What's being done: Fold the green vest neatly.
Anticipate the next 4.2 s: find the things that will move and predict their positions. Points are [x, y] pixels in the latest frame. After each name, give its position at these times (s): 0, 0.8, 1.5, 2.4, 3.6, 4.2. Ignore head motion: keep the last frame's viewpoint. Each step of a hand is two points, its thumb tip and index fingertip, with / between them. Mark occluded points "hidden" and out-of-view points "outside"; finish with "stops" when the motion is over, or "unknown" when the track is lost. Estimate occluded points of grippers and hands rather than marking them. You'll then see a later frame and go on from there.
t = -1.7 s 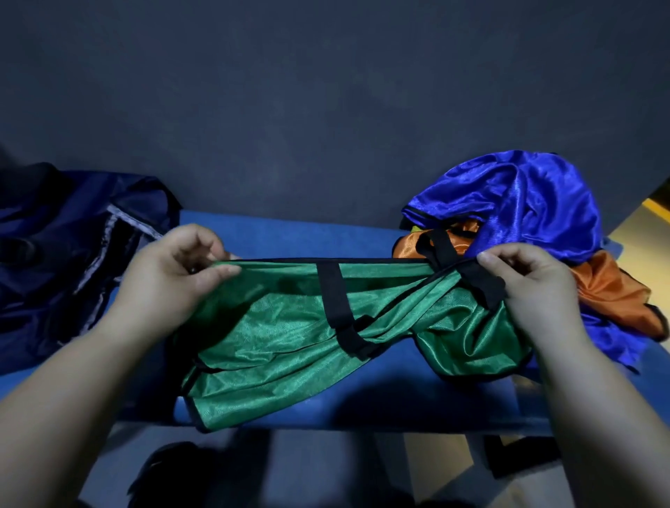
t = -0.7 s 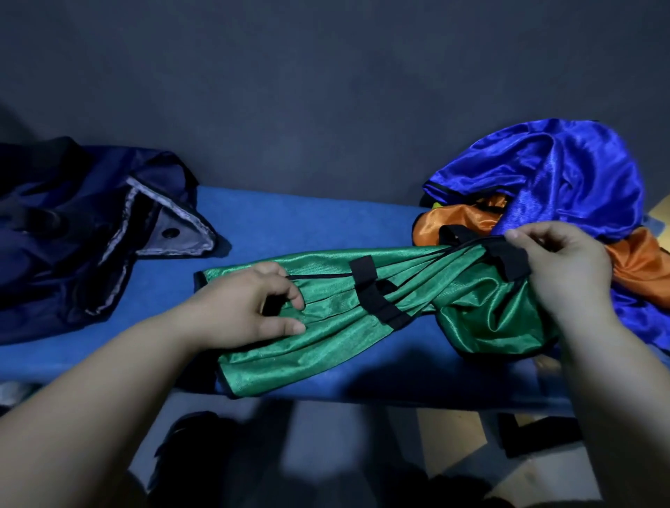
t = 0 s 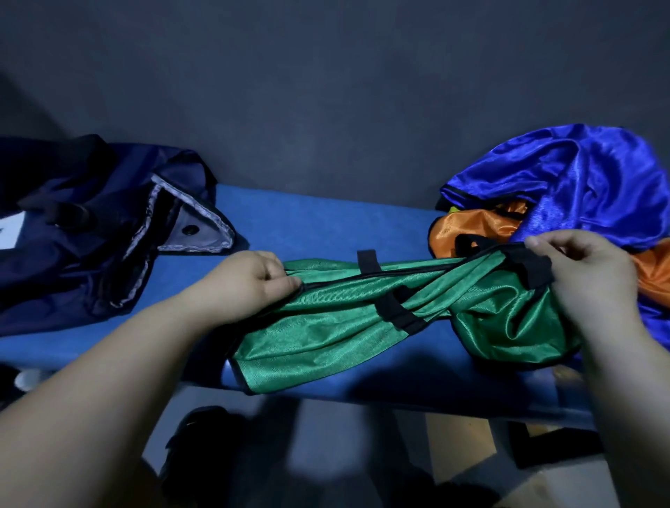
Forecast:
left hand: [305, 285]/[273, 302] [308, 342]/[300, 303] [291, 260]/[288, 276] [285, 266]/[287, 269] [287, 303]/[295, 305] [284, 306]/[297, 304]

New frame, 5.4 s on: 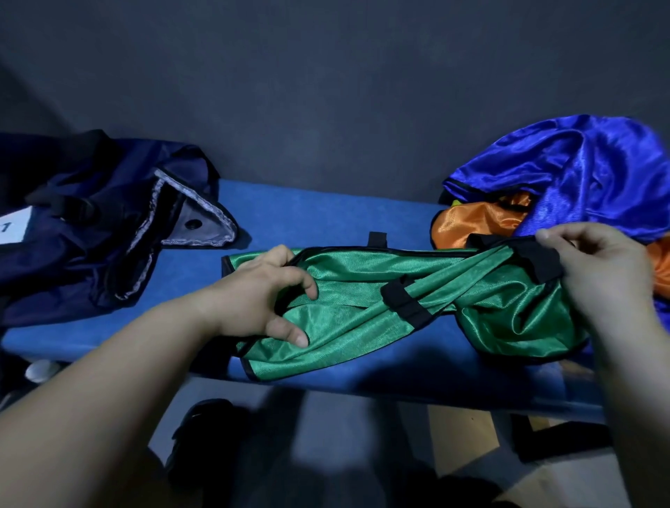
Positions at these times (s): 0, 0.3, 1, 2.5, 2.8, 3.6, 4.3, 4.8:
left hand: [310, 350]/[319, 297] [316, 344]/[293, 324] [276, 231]/[276, 226] [298, 290]/[295, 291] [294, 276]/[288, 290] [306, 268]/[295, 255] [314, 356]/[312, 323] [302, 287]/[274, 303]

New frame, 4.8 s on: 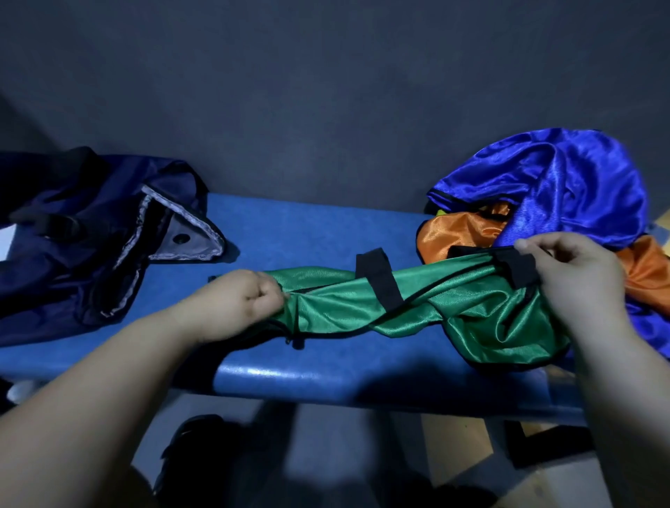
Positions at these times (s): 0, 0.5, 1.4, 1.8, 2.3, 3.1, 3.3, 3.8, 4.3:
green satin vest with black trim: [396, 299] [394, 297] [395, 296] [396, 296] [394, 296] [381, 272] [347, 315] [321, 325] [332, 330]
left hand: [289, 299]/[261, 316] [291, 317]/[293, 323] [274, 316]/[292, 321] [280, 318]/[300, 319] [299, 335]/[281, 330] [115, 112]/[86, 109] [82, 117]/[75, 122] [200, 224]/[201, 225] [310, 283]/[309, 273]
right hand: [515, 239]/[520, 245] [518, 240]/[523, 245] [518, 241]/[522, 247] [518, 242]/[522, 247] [517, 241]/[522, 247] [659, 161]/[612, 161] [648, 173]/[598, 174] [413, 252]/[427, 252] [491, 263]/[469, 235]

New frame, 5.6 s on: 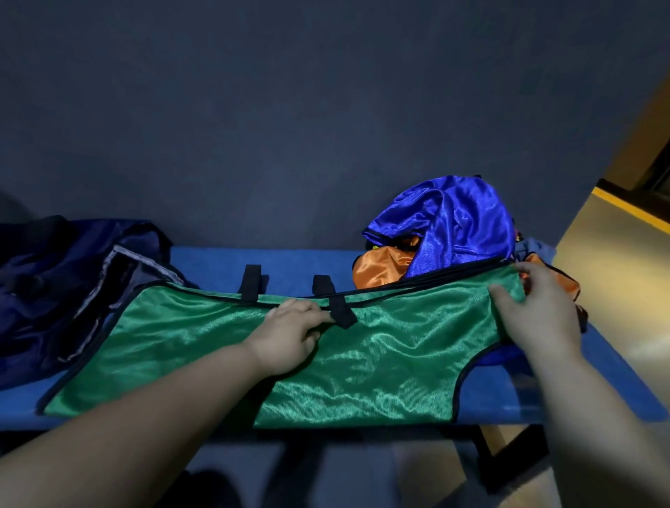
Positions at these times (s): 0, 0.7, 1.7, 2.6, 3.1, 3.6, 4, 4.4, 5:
green satin vest with black trim: [314, 361] [309, 359] [301, 357] [242, 346] [240, 347] [239, 351] [243, 349] [247, 351] [237, 354]
left hand: [317, 328]/[334, 312] [348, 302]/[337, 270] [405, 346]/[405, 291] [317, 302]/[318, 271] [335, 303]/[341, 275] [355, 347]/[349, 310] [355, 347]/[348, 310] [324, 340]/[327, 308] [292, 305]/[298, 296]
right hand: [491, 282]/[513, 264] [492, 278]/[507, 284] [451, 248]/[448, 249] [393, 294]/[384, 292] [370, 360]/[371, 326] [368, 421]/[378, 343] [402, 338]/[411, 328] [387, 341]/[405, 345] [330, 291]/[317, 282]

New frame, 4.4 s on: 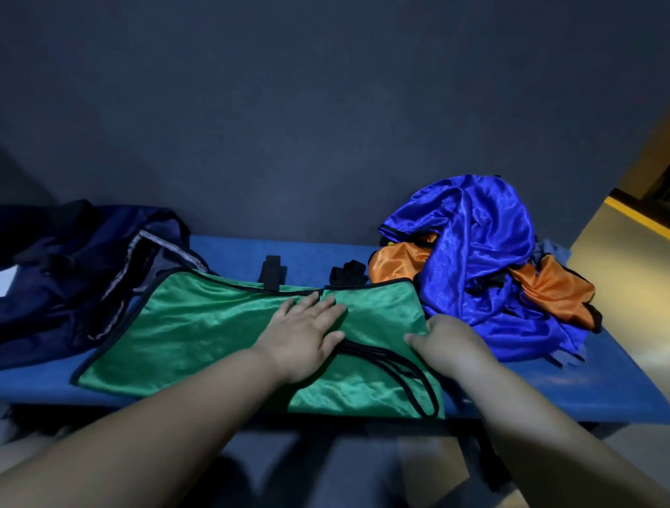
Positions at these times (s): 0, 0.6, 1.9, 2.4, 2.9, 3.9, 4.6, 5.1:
green satin vest with black trim: [267, 337] [258, 339] [230, 348] [280, 340] [292, 329] [303, 330] [307, 329] [301, 328]
left hand: [343, 329]/[345, 299] [312, 294]/[317, 286] [183, 321]/[194, 290] [247, 330]/[250, 307] [262, 324]/[277, 292] [281, 317]/[281, 281] stops
right hand: [403, 333]/[420, 338] [351, 281]/[339, 273] [237, 287]/[242, 265] [313, 296]/[329, 292] [329, 307]/[353, 285] [327, 269]/[348, 275] [364, 265]/[371, 261] [325, 264]/[327, 257]

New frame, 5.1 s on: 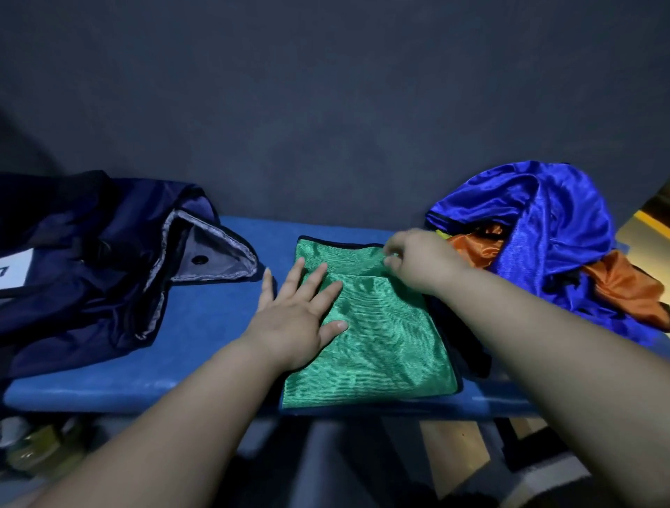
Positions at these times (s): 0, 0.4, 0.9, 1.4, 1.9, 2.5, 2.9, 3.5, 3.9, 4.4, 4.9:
green satin vest with black trim: [363, 325] [354, 317] [356, 297] [358, 299] [353, 295] [382, 292] [352, 273] [343, 288] [347, 290] [342, 294] [343, 295]
left hand: [345, 317]/[340, 275] [340, 309]/[329, 266] [350, 322]/[341, 282] [315, 317]/[317, 292] [277, 314]/[299, 305] [302, 266]/[299, 273] [302, 269]/[286, 252] [291, 282]/[277, 248] [291, 283]/[281, 264] [281, 289]/[269, 276] [329, 323]/[317, 279]
right hand: [386, 255]/[384, 247] [365, 331]/[384, 292] [376, 314]/[379, 276] [418, 342]/[409, 313] [412, 351]/[399, 327] [455, 274]/[455, 288] [404, 210]/[411, 225] [378, 309]/[381, 282] [396, 308]/[395, 281] [405, 303]/[406, 276] [350, 295]/[371, 271]

